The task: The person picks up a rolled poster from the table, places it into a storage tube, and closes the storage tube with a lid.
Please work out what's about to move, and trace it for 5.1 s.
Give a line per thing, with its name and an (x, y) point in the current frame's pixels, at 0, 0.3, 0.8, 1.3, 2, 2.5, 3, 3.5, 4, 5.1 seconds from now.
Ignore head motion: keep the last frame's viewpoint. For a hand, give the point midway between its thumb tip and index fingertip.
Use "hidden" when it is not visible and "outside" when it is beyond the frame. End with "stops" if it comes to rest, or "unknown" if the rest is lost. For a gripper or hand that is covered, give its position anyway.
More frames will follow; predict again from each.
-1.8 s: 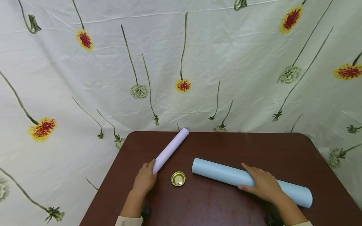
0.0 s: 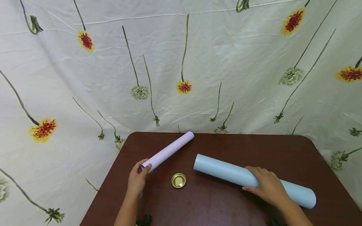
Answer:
rolled lavender poster: (167, 152) (170, 153) (171, 154) (171, 158) (173, 162) stops
light blue storage tube: (249, 178) (251, 176) (256, 172) (261, 171) (264, 171) (265, 170) (266, 172) (263, 174) (260, 176) (257, 177)
left hand: (142, 161) (139, 161) (132, 162) (131, 163) (134, 163) (135, 161) (135, 162) (134, 159) (135, 157) (136, 155)
right hand: (236, 177) (239, 175) (246, 172) (250, 171) (252, 170) (254, 170) (253, 172) (250, 174) (247, 175) (245, 176)

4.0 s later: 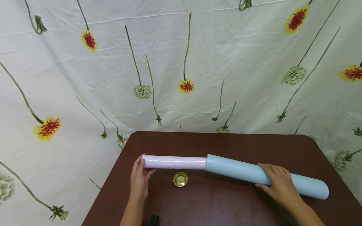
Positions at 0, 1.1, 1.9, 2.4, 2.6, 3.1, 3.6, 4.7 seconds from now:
light blue storage tube: (262, 175) (259, 176) (258, 179) (257, 179) (257, 179) (255, 179) (254, 178) (250, 177)
left hand: (137, 156) (138, 154) (140, 152) (141, 152) (142, 152) (143, 152) (145, 152) (147, 152)
right hand: (249, 174) (247, 175) (246, 178) (245, 178) (245, 178) (244, 178) (242, 178) (238, 177)

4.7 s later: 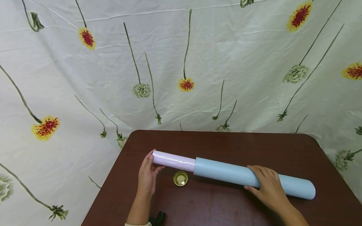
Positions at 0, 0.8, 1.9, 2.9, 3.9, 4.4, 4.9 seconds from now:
rolled lavender poster: (175, 161) (174, 162) (175, 161) (177, 163) (178, 165) stops
light blue storage tube: (250, 176) (248, 176) (245, 176) (243, 175) (240, 176) stops
left hand: (147, 152) (149, 152) (154, 154) (158, 156) (166, 159) (168, 161) (171, 162)
right hand: (238, 177) (237, 176) (234, 176) (233, 175) (230, 176) stops

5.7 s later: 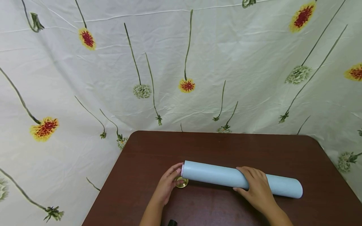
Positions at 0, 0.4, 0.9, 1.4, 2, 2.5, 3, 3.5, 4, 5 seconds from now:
light blue storage tube: (238, 178) (238, 178) (239, 179) (244, 177) (247, 176) (245, 170) (247, 171) (245, 179) (243, 179) (241, 178)
round gold lid: (182, 183) (182, 183) (182, 183) (182, 183) (181, 179) (179, 171) (180, 172) (174, 176) (174, 171) (180, 164)
left hand: (175, 166) (177, 167) (176, 167) (174, 169) (176, 177) (175, 171) (174, 172) (171, 176) (173, 168) (174, 162)

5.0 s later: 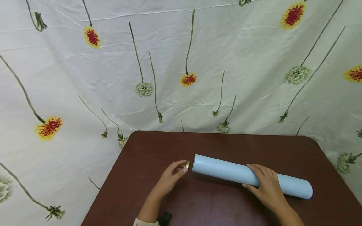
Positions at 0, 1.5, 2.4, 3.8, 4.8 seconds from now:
light blue storage tube: (248, 175) (241, 176) (237, 178) (235, 177) (222, 171)
left hand: (180, 165) (181, 162) (186, 162) (182, 161) (168, 158)
right hand: (238, 175) (232, 177) (226, 178) (224, 177) (237, 172)

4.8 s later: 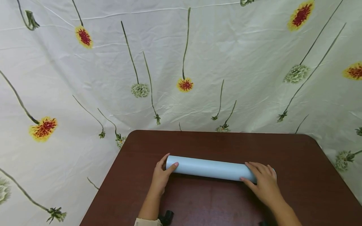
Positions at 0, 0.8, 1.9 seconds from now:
right hand: (235, 171) (253, 166) (253, 166)

